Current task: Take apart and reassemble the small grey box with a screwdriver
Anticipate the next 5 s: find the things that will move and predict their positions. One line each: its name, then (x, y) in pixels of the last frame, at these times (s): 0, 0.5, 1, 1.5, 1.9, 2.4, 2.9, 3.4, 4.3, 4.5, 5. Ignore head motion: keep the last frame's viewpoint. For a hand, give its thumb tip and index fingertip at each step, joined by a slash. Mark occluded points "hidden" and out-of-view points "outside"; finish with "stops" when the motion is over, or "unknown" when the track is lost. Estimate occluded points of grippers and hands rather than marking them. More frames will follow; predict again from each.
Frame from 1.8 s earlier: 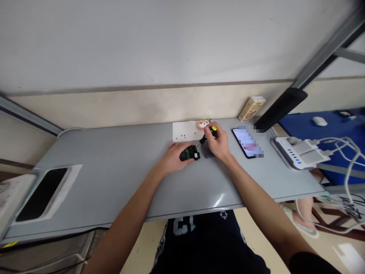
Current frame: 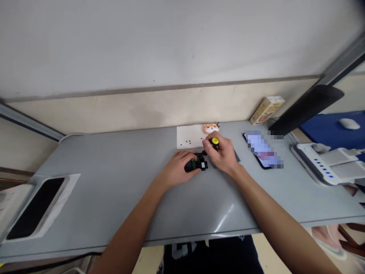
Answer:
black and yellow screwdriver: (210, 147) (214, 142) (216, 143) (215, 142) (211, 144) (210, 143) (209, 142) stops
right hand: (203, 141)/(208, 146) (209, 130)/(209, 132) (214, 127)/(218, 134) (215, 128)/(214, 137) (217, 127)/(218, 134) (220, 125)/(214, 131) (221, 124)/(212, 129) (225, 122)/(213, 130) (222, 123)/(211, 133) (216, 128)/(212, 131) (222, 124)/(214, 128)

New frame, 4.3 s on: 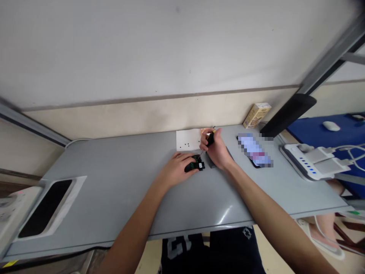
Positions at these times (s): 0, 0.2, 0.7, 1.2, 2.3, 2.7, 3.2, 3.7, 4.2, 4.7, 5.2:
black and yellow screwdriver: (208, 142) (205, 144) (206, 142) (207, 145) (206, 147) (208, 144) (208, 144) (210, 144) (211, 147) (216, 137) (212, 139)
left hand: (197, 170)/(197, 165) (197, 169)/(198, 165) (198, 170)/(197, 164) (197, 170)/(196, 164) (198, 170)/(197, 164) (197, 170)/(197, 164) (197, 170)/(197, 164) (197, 170)/(197, 164) (197, 170)/(197, 164) (192, 161)/(194, 160) (180, 151)/(182, 153)
right hand: (215, 128)/(207, 136) (211, 132)/(207, 135) (215, 129)/(209, 133) (216, 129)/(209, 135) (211, 133)/(210, 138) (216, 127)/(207, 133) (216, 128)/(205, 135) (218, 127)/(207, 135) (212, 134)/(210, 142) (222, 127)/(217, 136) (217, 129)/(213, 138)

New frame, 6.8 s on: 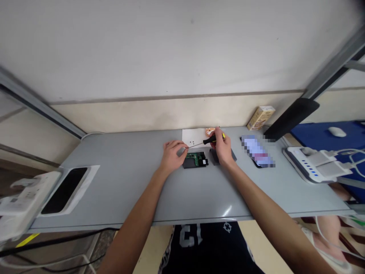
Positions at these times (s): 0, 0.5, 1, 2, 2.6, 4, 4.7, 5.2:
black and yellow screwdriver: (209, 140) (207, 144) (207, 143) (194, 141) (197, 141) (198, 136) (196, 137) (198, 135)
right hand: (217, 127)/(211, 137) (213, 130)/(208, 141) (213, 130)/(208, 141) (192, 124)/(195, 136) (198, 127)/(198, 139) (204, 122)/(197, 126) (202, 123)/(193, 125) (204, 121)/(195, 126)

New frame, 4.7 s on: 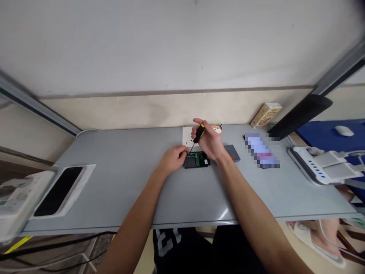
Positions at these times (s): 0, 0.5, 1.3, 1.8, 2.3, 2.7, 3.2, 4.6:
black and yellow screwdriver: (198, 135) (201, 134) (202, 139) (232, 122) (229, 148) (218, 158) (213, 154) (215, 142)
grey vented box cover: (230, 154) (230, 154) (230, 154) (230, 154) (219, 152) (209, 157) (203, 156) (202, 152)
left hand: (185, 152)/(189, 155) (186, 152)/(190, 155) (185, 153)/(190, 155) (189, 156)/(191, 151) (192, 168)/(192, 148) (194, 169)/(193, 144) (197, 169)/(197, 149) (185, 146)/(191, 144)
right hand: (205, 121)/(195, 122) (208, 118)/(197, 124) (201, 123)/(203, 129) (222, 120)/(216, 115) (227, 160)/(220, 148) (216, 166)/(209, 153) (207, 157)/(202, 149) (228, 127)/(217, 139)

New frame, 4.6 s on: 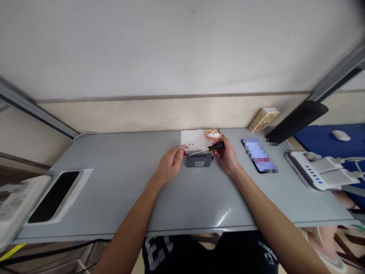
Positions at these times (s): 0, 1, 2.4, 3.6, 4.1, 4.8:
black and yellow screwdriver: (212, 148) (211, 149) (224, 144) (226, 147) stops
left hand: (182, 151)/(188, 149) (183, 159)/(188, 159) (191, 162)/(195, 159) (198, 160)/(201, 160) (199, 161)/(203, 159) (198, 160)/(203, 157)
right hand: (225, 133)/(214, 144) (220, 135)/(213, 146) (236, 132)/(227, 141) (235, 134)/(231, 142) stops

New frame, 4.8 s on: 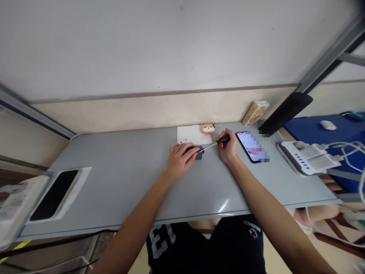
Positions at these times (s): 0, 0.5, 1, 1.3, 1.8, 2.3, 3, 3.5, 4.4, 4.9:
black and yellow screwdriver: (219, 142) (219, 142) (220, 142) (220, 141) (218, 141) (208, 135) (214, 136) (225, 134) (214, 139) (210, 141)
grey vented box cover: (194, 151) (194, 150) (195, 151) (195, 151) (195, 150) (194, 150) (191, 148) (196, 164) (195, 153) (195, 153)
left hand: (194, 153)/(199, 150) (194, 153)/(200, 150) (195, 154)/(200, 149) (195, 154)/(199, 149) (195, 154)/(201, 150) (195, 154)/(200, 152) (184, 153)/(185, 147) (189, 157)/(190, 149) (182, 144)/(187, 149) (177, 150)/(186, 148)
right hand: (226, 128)/(224, 137) (225, 129)/(222, 137) (226, 129)/(223, 137) (226, 129)/(224, 136) (226, 128)/(223, 137) (218, 128)/(211, 135) (226, 126)/(215, 133) (237, 124)/(228, 132) (225, 125)/(216, 136) (218, 128)/(210, 137)

